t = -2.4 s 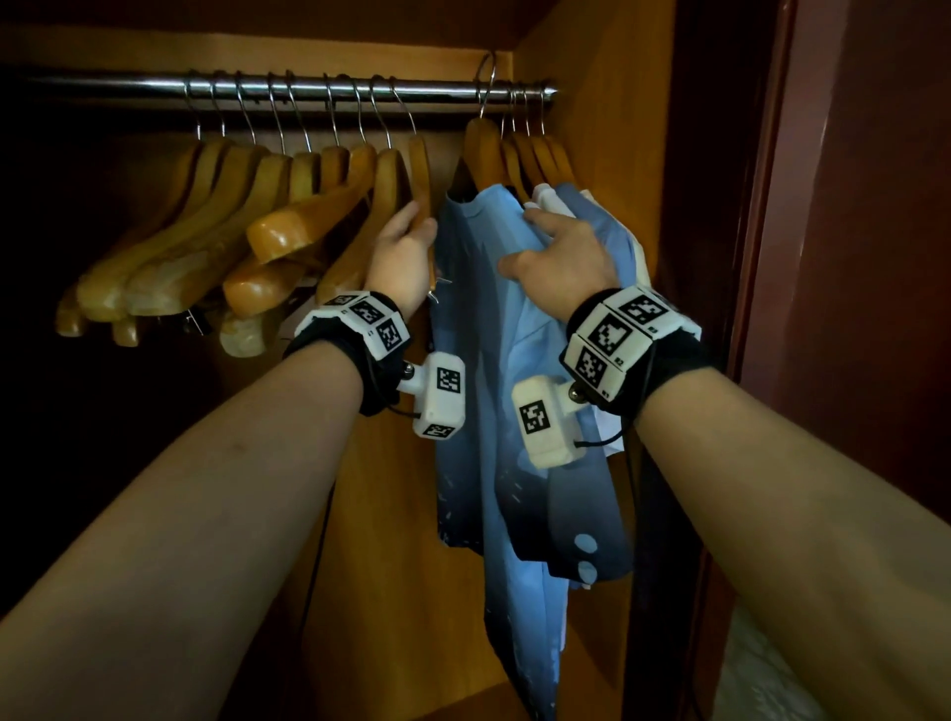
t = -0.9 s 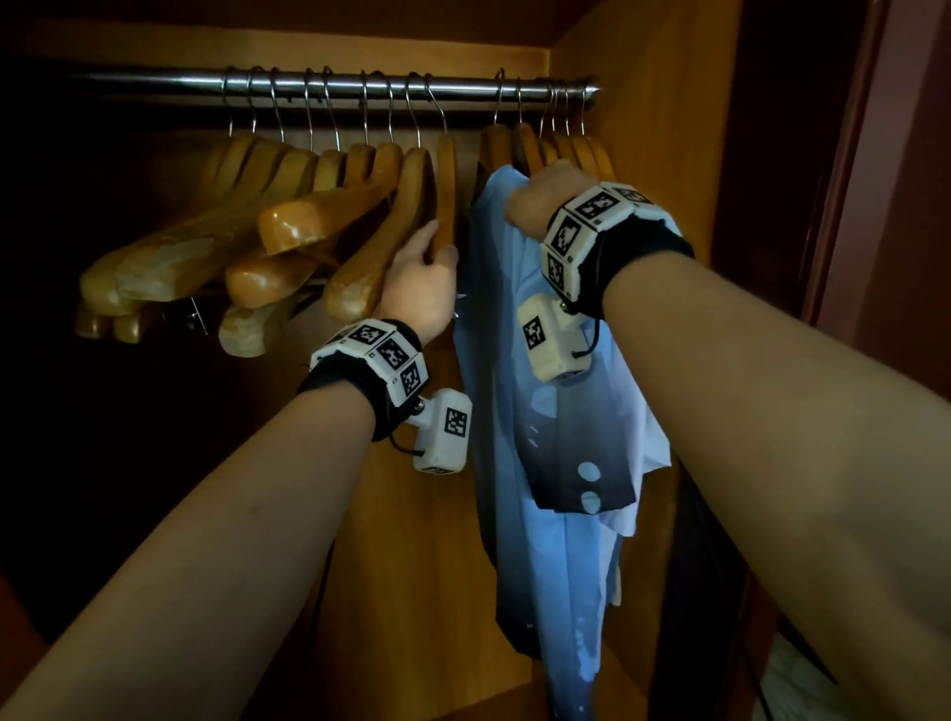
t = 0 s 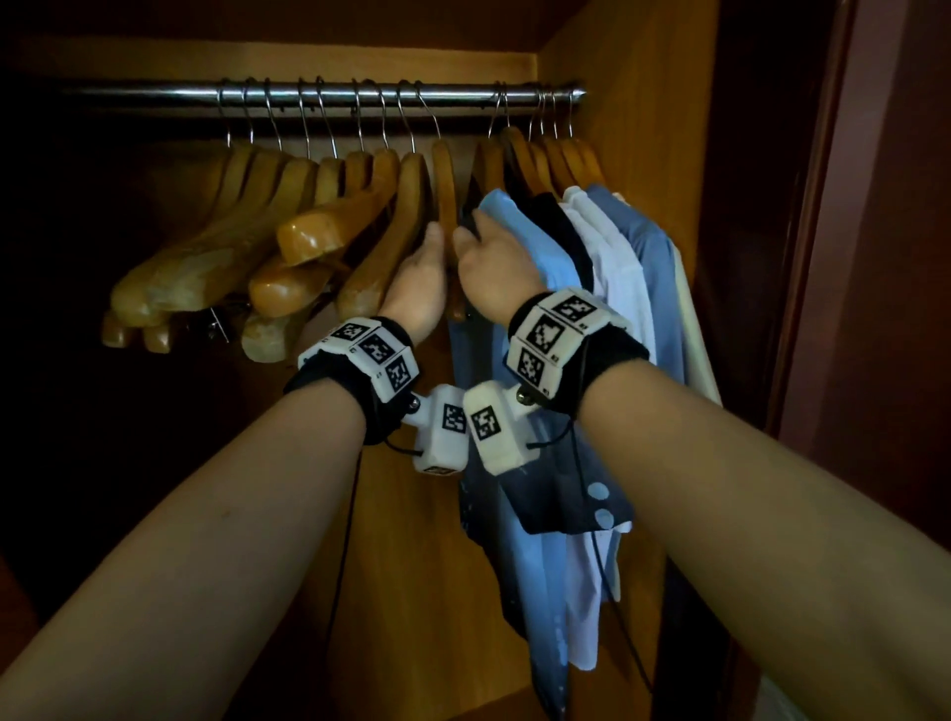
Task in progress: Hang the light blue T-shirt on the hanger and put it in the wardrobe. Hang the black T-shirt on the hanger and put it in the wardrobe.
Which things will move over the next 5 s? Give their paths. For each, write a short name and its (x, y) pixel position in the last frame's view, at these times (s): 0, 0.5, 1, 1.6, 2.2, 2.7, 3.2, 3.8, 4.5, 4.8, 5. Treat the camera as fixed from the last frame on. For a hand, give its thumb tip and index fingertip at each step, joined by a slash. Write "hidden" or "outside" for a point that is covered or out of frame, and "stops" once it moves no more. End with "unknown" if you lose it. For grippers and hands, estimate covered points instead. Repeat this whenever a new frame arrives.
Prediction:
wooden hanger with metal clips: (443, 175) (443, 175) (445, 183) (453, 181) (458, 160) (483, 176) (744, 240) hidden hidden hidden hidden
left hand: (435, 224)/(455, 234) (426, 197)/(442, 159) (418, 263)/(382, 244) (397, 272)/(375, 256) (400, 274)/(378, 270) (431, 318)/(422, 280) (879, 494)/(716, 315) unknown
right hand: (456, 237)/(458, 223) (441, 270)/(475, 226) (446, 236)/(467, 232) (457, 269)/(459, 241) (462, 241)/(484, 203) (532, 364)/(552, 309) outside unknown

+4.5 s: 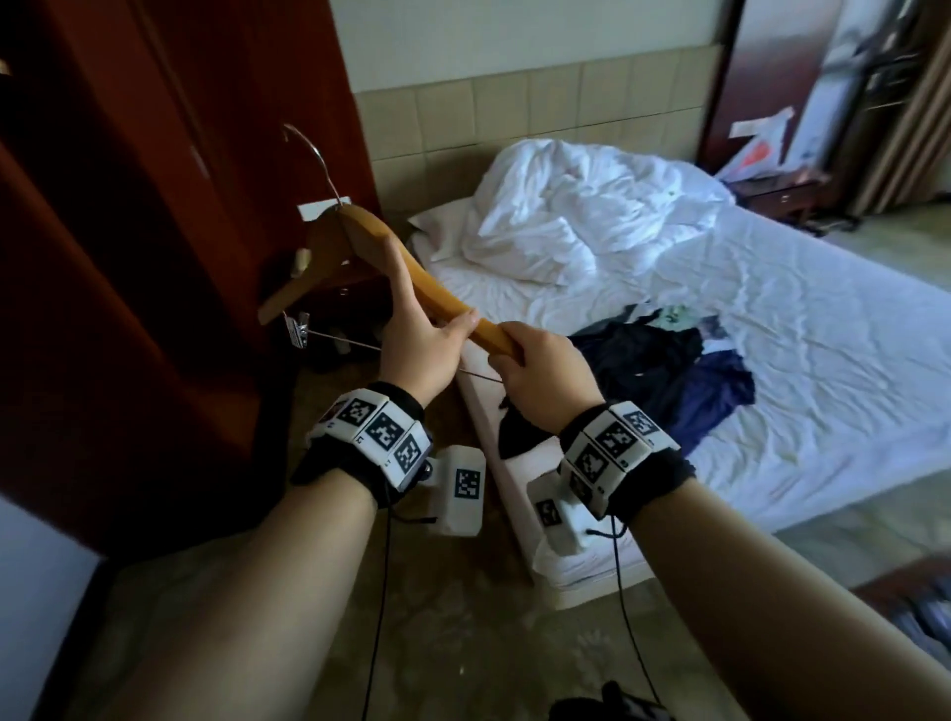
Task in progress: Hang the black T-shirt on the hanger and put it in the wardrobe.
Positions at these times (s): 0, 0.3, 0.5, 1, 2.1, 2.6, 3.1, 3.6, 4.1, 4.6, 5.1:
wooden hanger with metal clips: (345, 233) (460, 218) (514, 213) (729, 240) (782, 218) (815, 188) (771, 194) (724, 258) (670, 301) (659, 312) (653, 313)
left hand: (470, 311)/(386, 239) (443, 253)/(403, 226) (486, 234)/(463, 218) (703, 241)/(675, 238) (752, 215)/(739, 213) (778, 201)/(763, 191) (740, 208)/(710, 212) (681, 279)/(665, 279) (641, 366)/(625, 373) (632, 372)/(608, 379) (623, 376)/(618, 380)
right hand: (493, 357)/(488, 349) (570, 323)/(564, 318) (617, 320)/(609, 307) (740, 268)/(740, 247) (780, 226)/(780, 211) (806, 193)/(809, 179) (766, 201)/(761, 193) (720, 268)/(712, 264) (666, 314)/(660, 315) (653, 321)/(648, 322) (649, 322)/(644, 322)

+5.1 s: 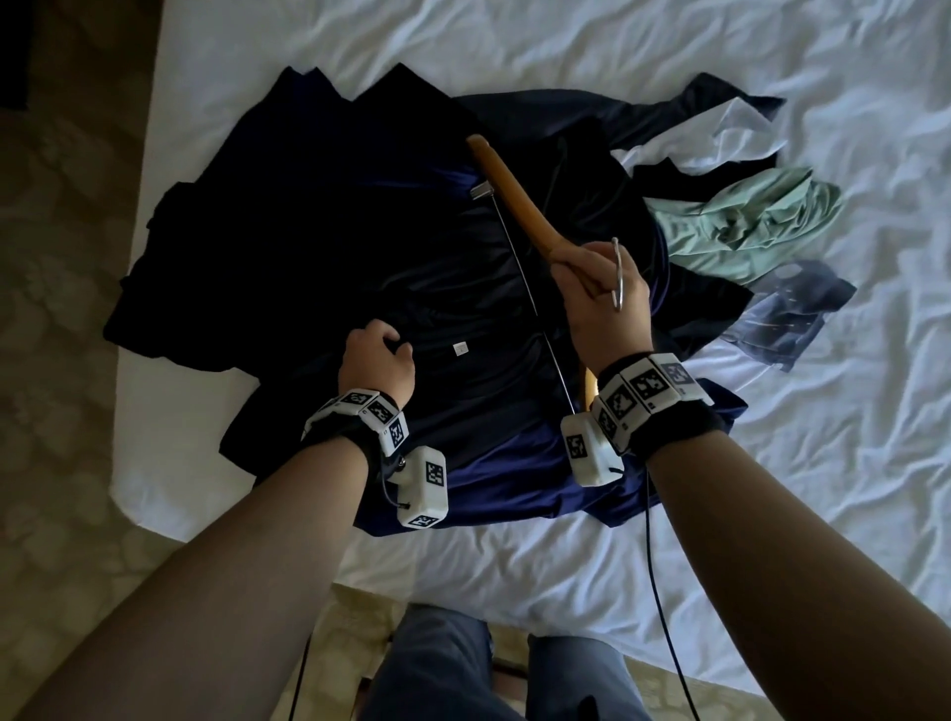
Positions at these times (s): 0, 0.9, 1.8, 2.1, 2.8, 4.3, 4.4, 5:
wooden hanger with metal clips: (572, 265) (611, 279) hidden hidden hidden hidden hidden hidden
black T-shirt: (468, 312) (454, 353) hidden hidden hidden hidden hidden hidden
left hand: (405, 340)/(395, 335) (422, 337)/(437, 314) unknown
right hand: (557, 268)/(551, 256) (585, 319)/(576, 303) unknown

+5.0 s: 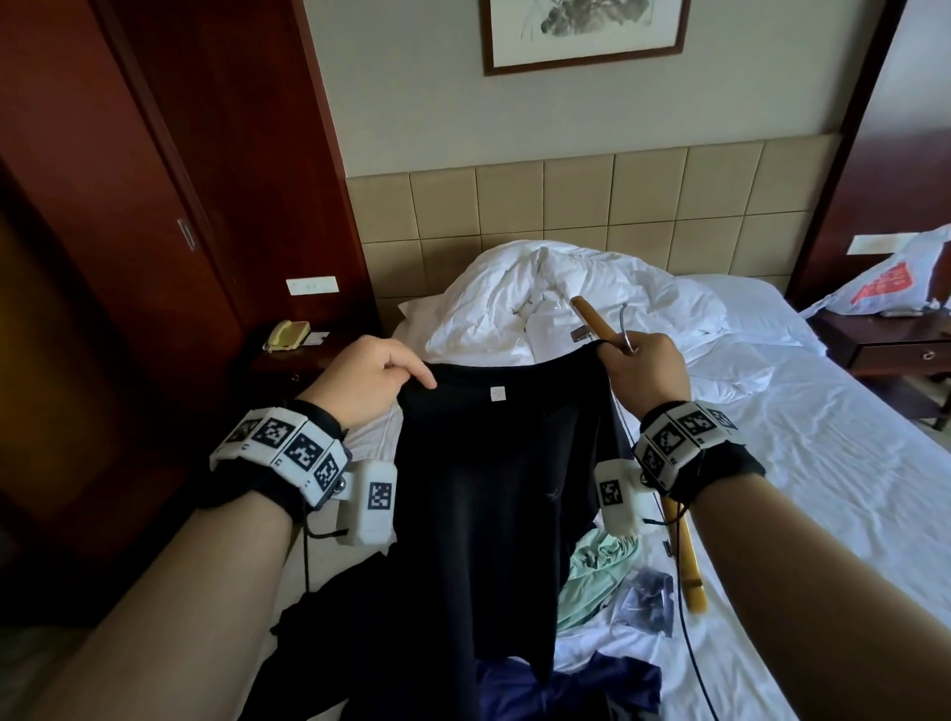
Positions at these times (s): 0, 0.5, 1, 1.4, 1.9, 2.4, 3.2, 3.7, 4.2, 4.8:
wooden hanger with metal clips: (614, 342) (605, 344) (607, 333) (591, 241) (583, 283) (555, 341) (549, 358) (515, 406) (513, 392) (552, 395)
black T-shirt: (490, 513) (489, 491) (479, 484) (450, 517) (449, 481) (447, 476) (468, 483) (495, 535) (499, 548) (520, 575)
left hand: (401, 361)/(433, 385) (397, 371)/(414, 327) (419, 324)/(454, 280) (414, 364)/(457, 320) (379, 326)/(413, 268) (341, 311)/(357, 269) (327, 340)/(337, 294) (374, 375)/(401, 353) (417, 388)/(434, 390) (474, 424)/(467, 416)
right hand: (600, 342)/(596, 360) (589, 348)/(581, 356) (581, 319)/(582, 350) (610, 204)/(593, 183) (613, 232)/(575, 228) (549, 307)/(532, 309) (539, 341)/(535, 336) (506, 393)/(507, 397) (494, 378)/(493, 385) (535, 374)/(544, 364)

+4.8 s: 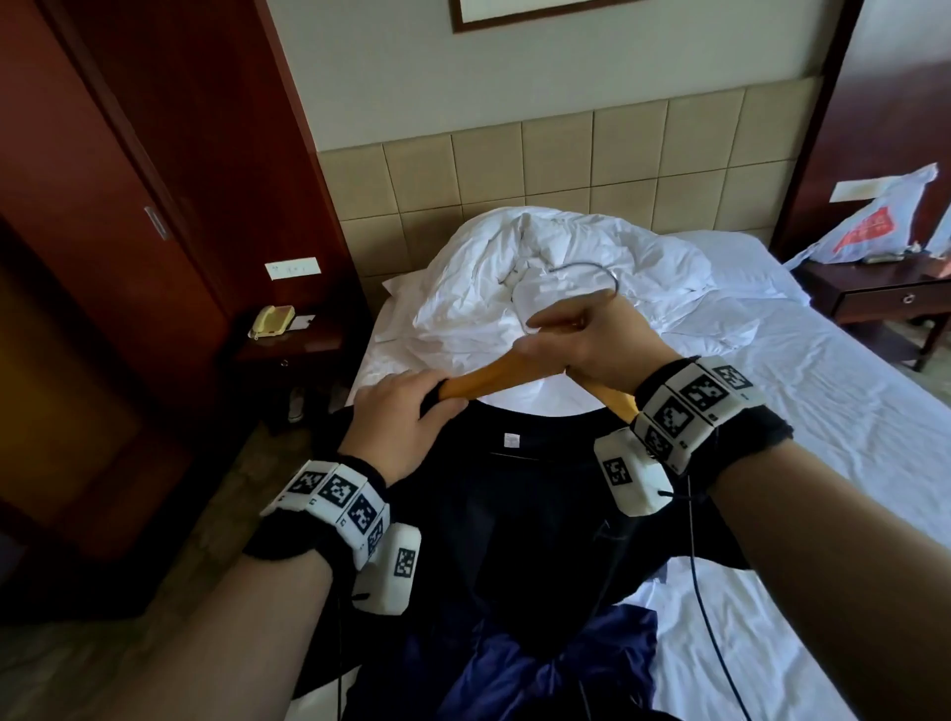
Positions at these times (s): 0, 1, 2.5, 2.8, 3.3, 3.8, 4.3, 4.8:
wooden hanger with metal clips: (535, 360) (565, 357) (490, 315) (507, 315) (555, 287) (564, 282) (590, 253) (588, 232)
black T-shirt: (513, 535) (561, 568) (528, 500) (545, 489) (572, 488) (588, 493) (594, 541) (547, 521)
left hand: (460, 394)/(453, 387) (485, 367)/(502, 375) (472, 326)/(470, 292) (493, 326)/(493, 300) (489, 341)/(478, 329) (474, 375)/(451, 366) (456, 369)/(425, 351) (395, 350)/(378, 328)
right hand: (516, 339)/(526, 329) (564, 354)/(564, 316) (549, 364)/(557, 318) (563, 353)/(565, 340) (607, 331)/(608, 294) (626, 330)/(624, 305) (631, 305)/(643, 274) (591, 265)/(613, 180)

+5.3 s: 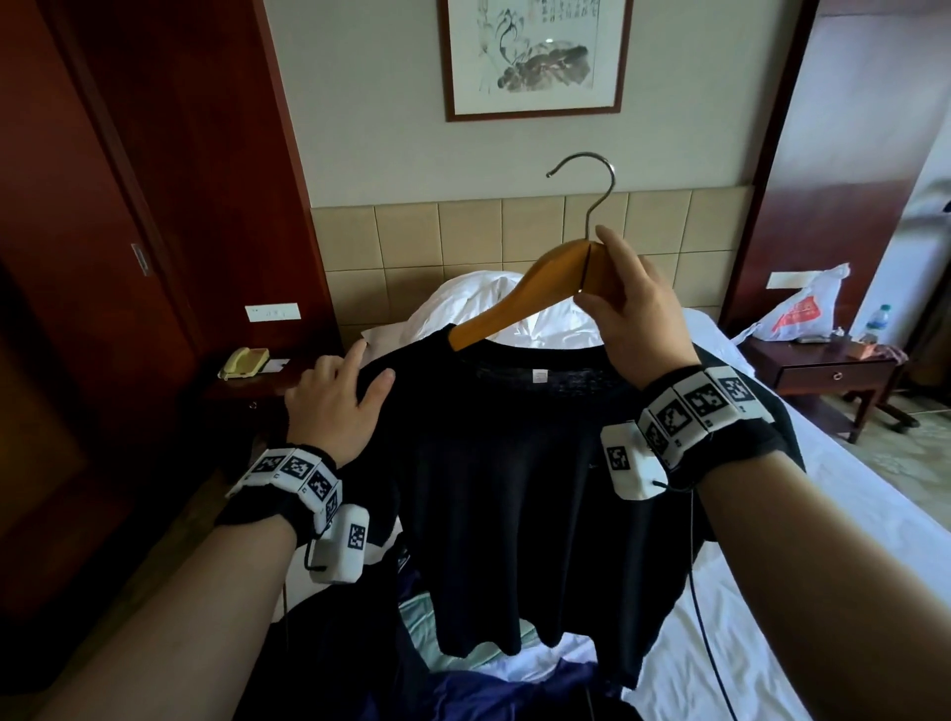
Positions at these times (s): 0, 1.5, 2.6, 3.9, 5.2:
wooden hanger with metal clips: (580, 269) (501, 288) (412, 433) (284, 451) hidden
black T-shirt: (528, 498) (502, 519) (398, 598) outside hidden
left hand: (390, 367)/(362, 343) (459, 328)/(444, 292) (364, 480)/(350, 425) (228, 530)/(193, 455) unknown
right hand: (583, 297)/(601, 227) (531, 332)/(560, 276) (458, 480)/(462, 427) (360, 499)/(352, 425) unknown

